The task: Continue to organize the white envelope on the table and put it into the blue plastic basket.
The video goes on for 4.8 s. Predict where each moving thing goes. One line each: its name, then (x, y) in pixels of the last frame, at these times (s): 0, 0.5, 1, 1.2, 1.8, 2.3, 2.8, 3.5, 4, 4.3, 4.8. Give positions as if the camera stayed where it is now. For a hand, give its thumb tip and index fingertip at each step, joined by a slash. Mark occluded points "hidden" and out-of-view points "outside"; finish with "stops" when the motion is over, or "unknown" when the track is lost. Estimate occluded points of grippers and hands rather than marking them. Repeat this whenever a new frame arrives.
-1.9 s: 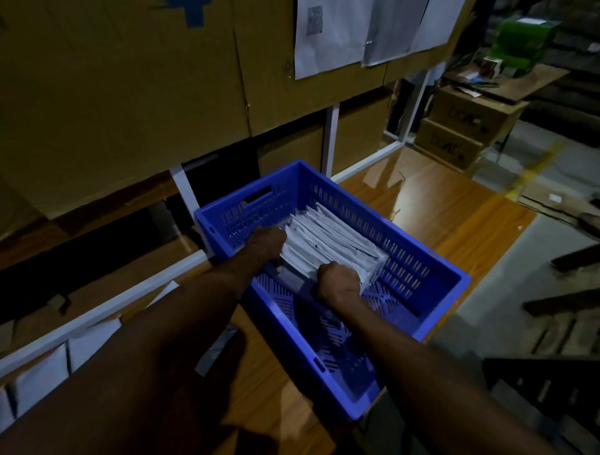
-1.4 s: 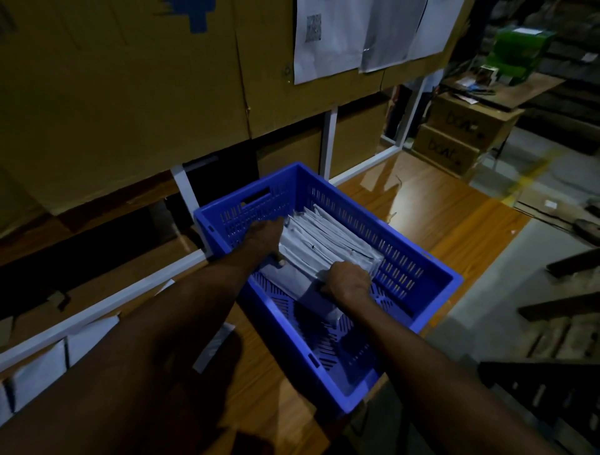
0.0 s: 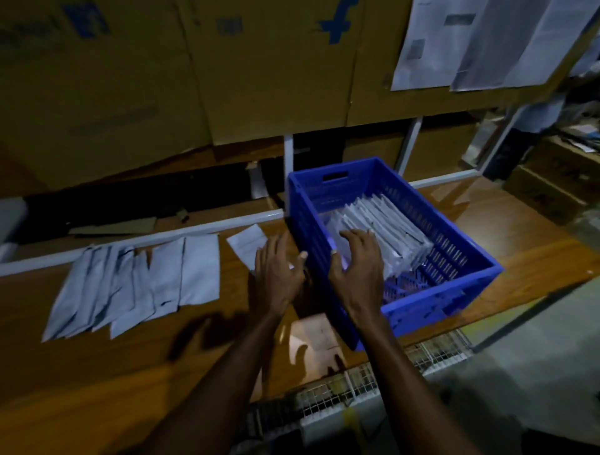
white envelope: (251, 248) (251, 248) (251, 248) (255, 245) (241, 251) (225, 308) (214, 370) (213, 374) (214, 373) stops
left hand: (302, 252)/(285, 233) (258, 330)/(244, 313) (238, 274)/(237, 251) (239, 267)/(241, 242) (240, 270)/(248, 242) (218, 329)/(229, 306) (199, 438)/(208, 380) (213, 389)/(205, 360) (215, 389)/(207, 361) (213, 387)/(205, 358) (199, 386)/(203, 350)
right hand: (338, 253)/(344, 236) (270, 327)/(267, 310) (245, 276)/(256, 253) (240, 270)/(254, 244) (254, 269)/(254, 250) (249, 325)/(245, 294) (239, 393)/(227, 351) (219, 378)/(229, 344) (222, 377)/(231, 344) (225, 376)/(232, 344) (233, 368)/(233, 345)

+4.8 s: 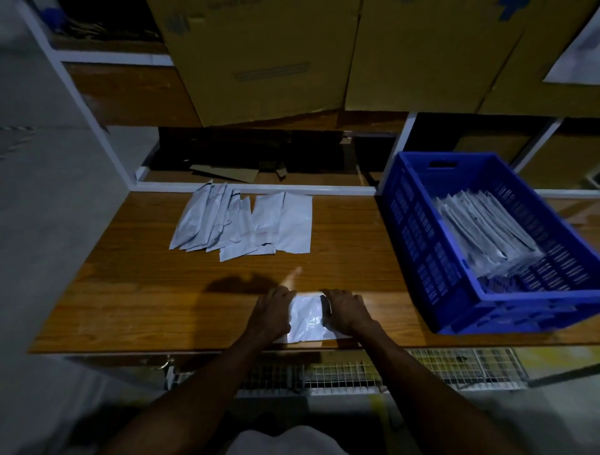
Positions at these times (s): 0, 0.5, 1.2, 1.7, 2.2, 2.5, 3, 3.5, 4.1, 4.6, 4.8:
white envelope: (308, 317) (308, 289) (309, 303) (309, 307) (309, 307) (309, 307) (310, 307) (316, 296) (388, 209) (481, 202) (489, 207)
left hand: (288, 321)/(295, 293) (287, 284)/(292, 277) (306, 324)/(299, 295) (300, 322)/(297, 297) (301, 322)/(297, 296) (306, 323)/(298, 294) (303, 332)/(298, 293) (293, 309)/(302, 285) (358, 220)/(382, 191) (454, 187)/(472, 190) (469, 188)/(487, 192)
right hand: (323, 315)/(323, 295) (326, 298)/(326, 281) (316, 316)/(322, 293) (318, 317)/(323, 294) (318, 317)/(322, 294) (310, 327)/(322, 294) (323, 319)/(323, 295) (333, 317)/(329, 287) (425, 240)/(412, 207) (508, 232)/(503, 221) (512, 233)/(509, 222)

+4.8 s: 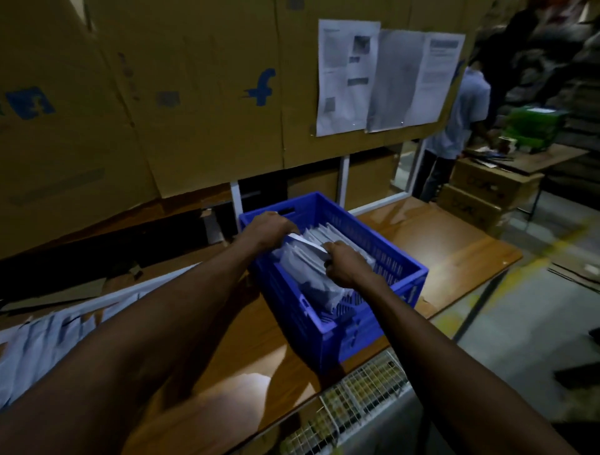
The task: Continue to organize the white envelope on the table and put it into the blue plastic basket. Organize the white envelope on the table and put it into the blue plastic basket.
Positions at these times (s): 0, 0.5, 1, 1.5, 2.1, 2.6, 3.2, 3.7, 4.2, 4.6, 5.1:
white envelope: (307, 245) (305, 273) (305, 278) (301, 278) (302, 273) (308, 273) stops
white envelope: (119, 328) (119, 328) (119, 328) (119, 328) (119, 328) (119, 328) (119, 328) (119, 328) (129, 331) (128, 334) (155, 346)
white envelope: (156, 313) (156, 313) (156, 313) (156, 313) (156, 313) (156, 313) (156, 313) (156, 313) (159, 322) (162, 325) (157, 326)
left hand: (281, 237)/(298, 234) (294, 246)/(291, 248) (294, 246)/(293, 250) (291, 245)/(285, 247) (305, 235)/(297, 222) (269, 270)/(257, 254) (168, 398)/(154, 388) (134, 353)/(114, 343) (133, 354)/(107, 332) (110, 355)/(99, 330) (114, 381)/(114, 349)
right hand: (326, 262)/(324, 253) (319, 280)/(321, 276) (322, 283)/(324, 273) (319, 278)/(322, 266) (313, 261)/(326, 256) (290, 269)/(298, 252) (184, 391)/(180, 371) (121, 370)/(125, 345) (135, 337)/(118, 311) (130, 341)/(110, 325) (157, 354)/(148, 330)

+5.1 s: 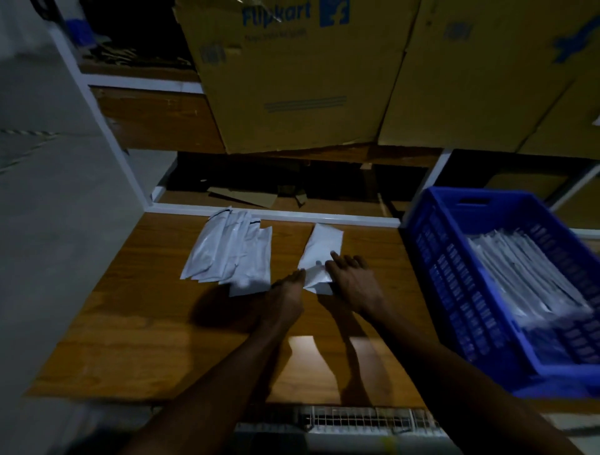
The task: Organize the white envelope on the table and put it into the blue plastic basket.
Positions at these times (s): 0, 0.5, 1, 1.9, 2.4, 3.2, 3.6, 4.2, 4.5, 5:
white envelope: (317, 276) (315, 344) (317, 347) (315, 350) (315, 348) (317, 341) (319, 329) (319, 349) stops
left hand: (296, 292)/(301, 266) (285, 403)/(298, 360) (315, 364)/(307, 335) (314, 365)/(306, 337) (314, 369)/(306, 338) (303, 340)/(302, 318) (302, 349)/(308, 325) (321, 378)/(313, 336) stops
right hand: (330, 288)/(327, 263) (336, 377)/(329, 340) (325, 355)/(326, 328) (324, 357)/(327, 329) (321, 358)/(327, 329) (333, 354)/(331, 323) (335, 353)/(331, 318) (323, 374)/(330, 337) (324, 371)/(330, 335) (323, 368)/(329, 333)

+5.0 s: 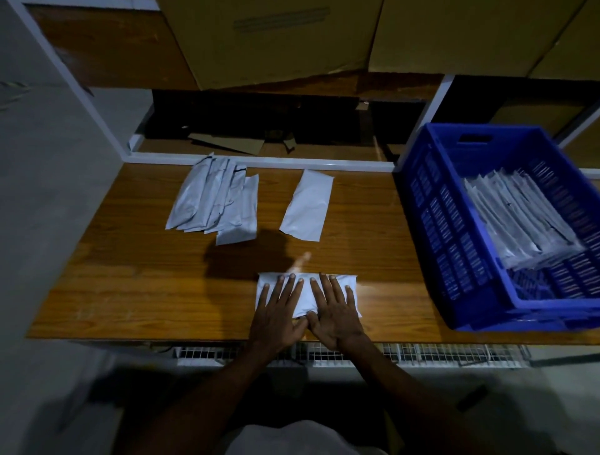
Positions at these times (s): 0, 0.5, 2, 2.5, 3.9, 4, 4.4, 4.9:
white envelope: (307, 295) (307, 293) (401, 215) (537, 194) (463, 220) (463, 219) (466, 221) (468, 218)
left hand: (305, 319)/(298, 283) (308, 317)/(300, 281) (380, 217)/(398, 203) (482, 194)/(537, 160) (470, 194)/(462, 193) (467, 201)/(464, 196) (466, 203)/(466, 196) (471, 189)/(463, 192)
right hand: (308, 310)/(315, 278) (304, 314)/(314, 277) (431, 251)/(430, 214) (570, 240)/(582, 193) (479, 239)/(492, 232) (480, 237)/(491, 230) (501, 234)/(498, 231) (497, 234)/(499, 226)

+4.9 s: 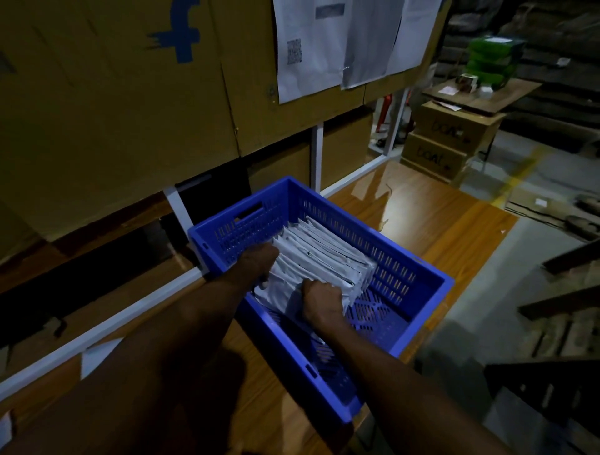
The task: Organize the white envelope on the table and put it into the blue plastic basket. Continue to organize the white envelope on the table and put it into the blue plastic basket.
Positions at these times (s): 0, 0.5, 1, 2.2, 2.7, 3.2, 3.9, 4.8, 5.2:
white envelope: (286, 291) (284, 292) (288, 299) (303, 297) stops
white envelope: (100, 359) (100, 359) (100, 359) (100, 359) (100, 359) (130, 380) (150, 392) outside outside
left hand: (270, 264)/(267, 268) (271, 265)/(268, 263) (283, 275)/(269, 250) outside outside/(91, 452) outside/(119, 433) outside/(105, 450) outside outside
right hand: (311, 300)/(309, 287) (303, 309)/(309, 285) (302, 301)/(309, 279) outside outside outside/(119, 421) (131, 430)/(105, 410) outside outside

